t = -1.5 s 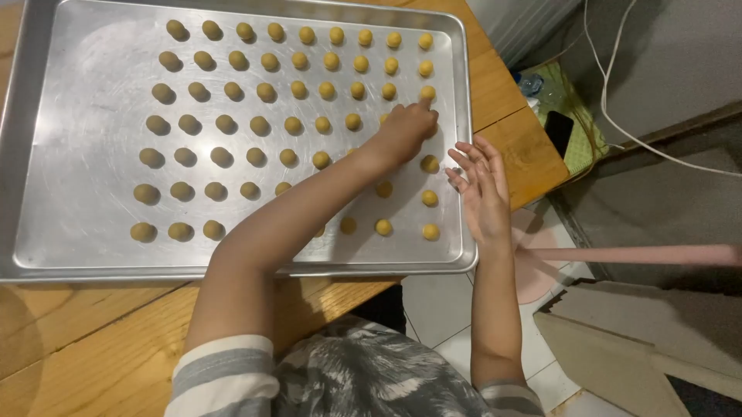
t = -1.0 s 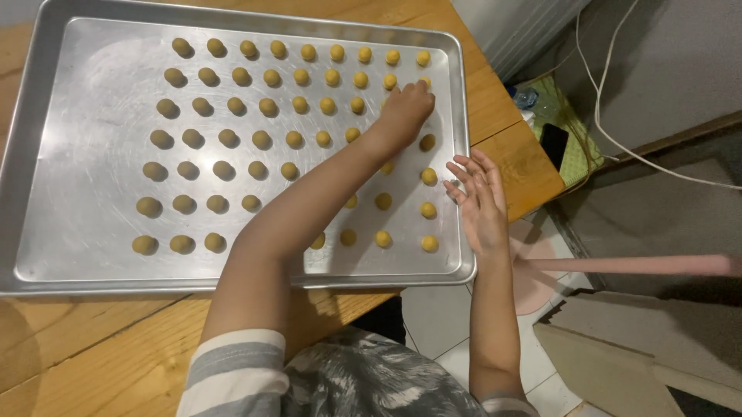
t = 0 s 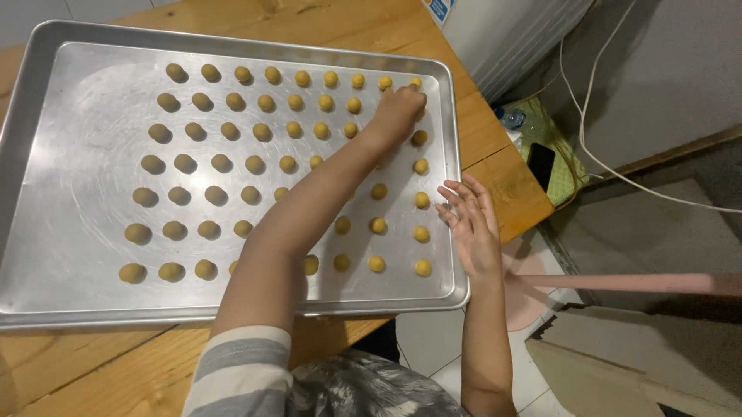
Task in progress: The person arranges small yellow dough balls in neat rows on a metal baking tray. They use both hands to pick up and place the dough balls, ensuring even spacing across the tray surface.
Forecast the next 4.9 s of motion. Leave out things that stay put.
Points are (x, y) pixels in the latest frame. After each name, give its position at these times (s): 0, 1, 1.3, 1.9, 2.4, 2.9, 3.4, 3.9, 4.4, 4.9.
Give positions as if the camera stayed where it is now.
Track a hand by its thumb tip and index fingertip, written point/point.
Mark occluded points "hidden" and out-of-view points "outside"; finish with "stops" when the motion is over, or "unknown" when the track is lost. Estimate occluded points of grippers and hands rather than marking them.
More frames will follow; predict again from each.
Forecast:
left hand: (411, 112)/(417, 109) (400, 70)/(417, 54) (390, 87)/(400, 74) (372, 82)/(379, 92) (377, 96)/(391, 76) (381, 119)/(387, 113) (366, 134)/(382, 120) (380, 135)/(385, 128) (363, 148)/(383, 122) (377, 163)/(383, 154)

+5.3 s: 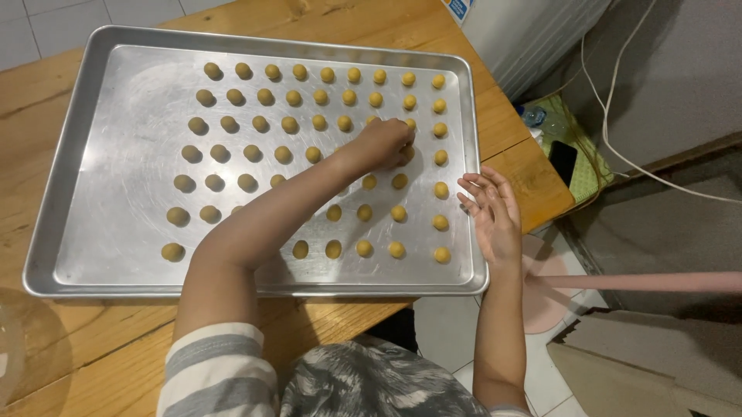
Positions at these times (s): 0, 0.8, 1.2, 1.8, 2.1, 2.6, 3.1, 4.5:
yellow dough ball: (395, 249) (395, 249) (395, 249) (395, 249) (395, 249) (395, 249) (395, 249) (411, 251)
left hand: (400, 161)/(406, 150) (395, 186)/(399, 178) (397, 193)/(419, 168) (382, 226)/(403, 199) (394, 220)/(402, 209) (392, 223)/(409, 199) (394, 222)/(411, 206) (400, 255)/(425, 231)

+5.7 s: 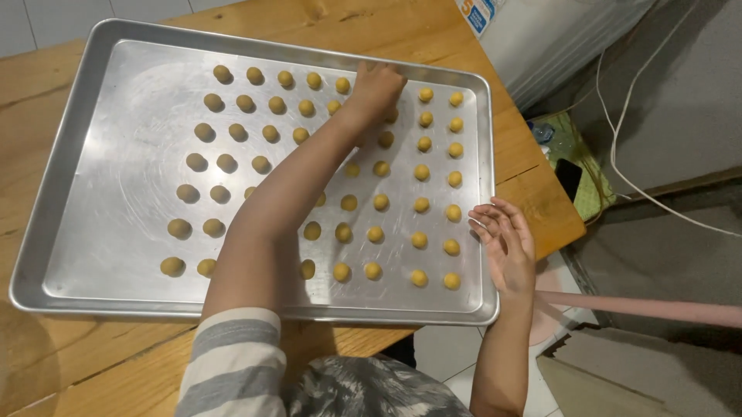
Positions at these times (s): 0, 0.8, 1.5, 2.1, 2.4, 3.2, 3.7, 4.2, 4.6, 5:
left hand: (381, 102)/(394, 98) (384, 108)/(380, 114) (383, 135)/(390, 128) (388, 141)/(391, 136) (384, 147)/(392, 135) (382, 169)/(386, 159) (381, 176)/(393, 156) (376, 198)/(382, 195) (384, 203)/(390, 195) (379, 202)/(396, 184)

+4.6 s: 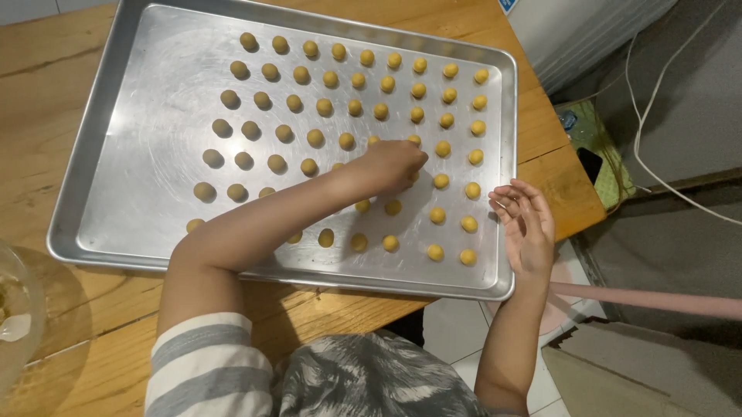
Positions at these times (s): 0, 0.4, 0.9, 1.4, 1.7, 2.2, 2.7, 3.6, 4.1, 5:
yellow dough ball: (392, 207) (392, 207) (392, 207) (406, 210) (407, 210) stops
yellow dough ball: (390, 243) (390, 243) (390, 243) (390, 243) (390, 243) (394, 244) (399, 245) (402, 250) stops
left hand: (405, 180)/(410, 172) (400, 178)/(418, 160) (381, 213)/(404, 193) (404, 211)/(412, 203) (402, 213)/(411, 202) (385, 240)/(401, 226) (403, 243)/(408, 235) (402, 252)/(414, 238) (407, 213)/(415, 198) (389, 215)/(411, 208)
right hand: (524, 202)/(517, 182) (526, 202)/(516, 182) (527, 203)/(518, 182) (527, 203)/(519, 183) (527, 203)/(519, 183) (527, 203)/(519, 183) (528, 202)/(519, 183) (528, 203)/(519, 184) (524, 204)/(516, 185) (468, 231)/(439, 214)

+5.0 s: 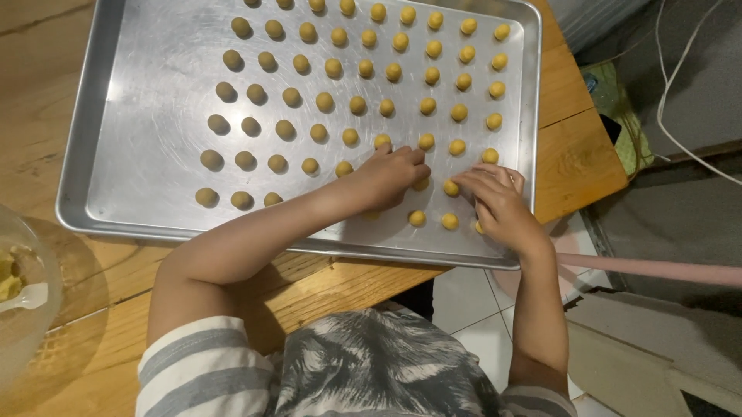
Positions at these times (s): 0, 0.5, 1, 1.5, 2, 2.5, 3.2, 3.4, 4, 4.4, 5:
left hand: (400, 182)/(423, 175) (412, 184)/(442, 173) (425, 191)/(448, 182) (434, 153)/(458, 144) (431, 155)/(455, 147) (422, 115)/(449, 99) (424, 136)/(452, 113) (422, 136)/(451, 115) (434, 99)/(460, 77) (436, 96)/(460, 77) (427, 57)/(465, 40)
right hand: (483, 198)/(452, 180) (503, 189)/(478, 181) (499, 195)/(480, 181) (490, 169)/(484, 149) (492, 167)/(483, 148) (491, 127)/(477, 105) (487, 129)/(466, 112) (487, 130)/(466, 111) (492, 98)/(469, 76) (492, 102)/(469, 80) (497, 67)/(478, 39)

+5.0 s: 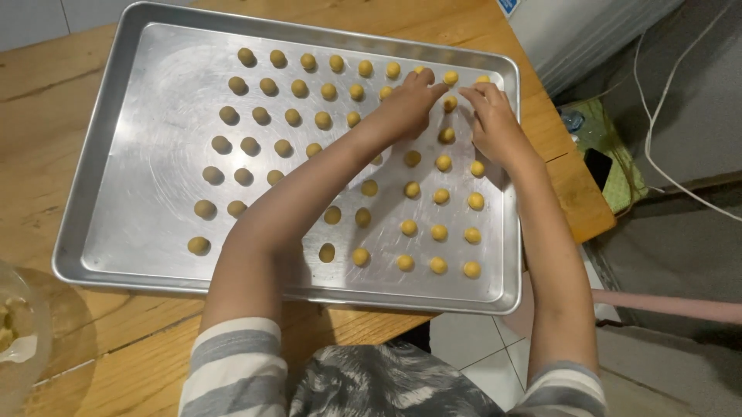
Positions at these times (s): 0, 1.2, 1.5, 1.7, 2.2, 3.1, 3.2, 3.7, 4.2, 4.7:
left hand: (410, 106)/(445, 91) (450, 103)/(453, 100) (437, 99)/(450, 87) (420, 102)/(432, 94) (369, 83)/(381, 68) (368, 92)/(391, 80) (360, 92)/(383, 90) (380, 124)/(389, 115) (354, 124)/(384, 121) (372, 153)/(374, 156)
right hand: (476, 115)/(457, 91) (475, 115)/(471, 104) (480, 101)/(478, 90) (496, 90)/(492, 80) (515, 84)/(512, 80) (518, 84)/(518, 76) (519, 82)/(519, 76) (510, 84)/(510, 76) (508, 87)/(507, 77) (506, 89)/(503, 81)

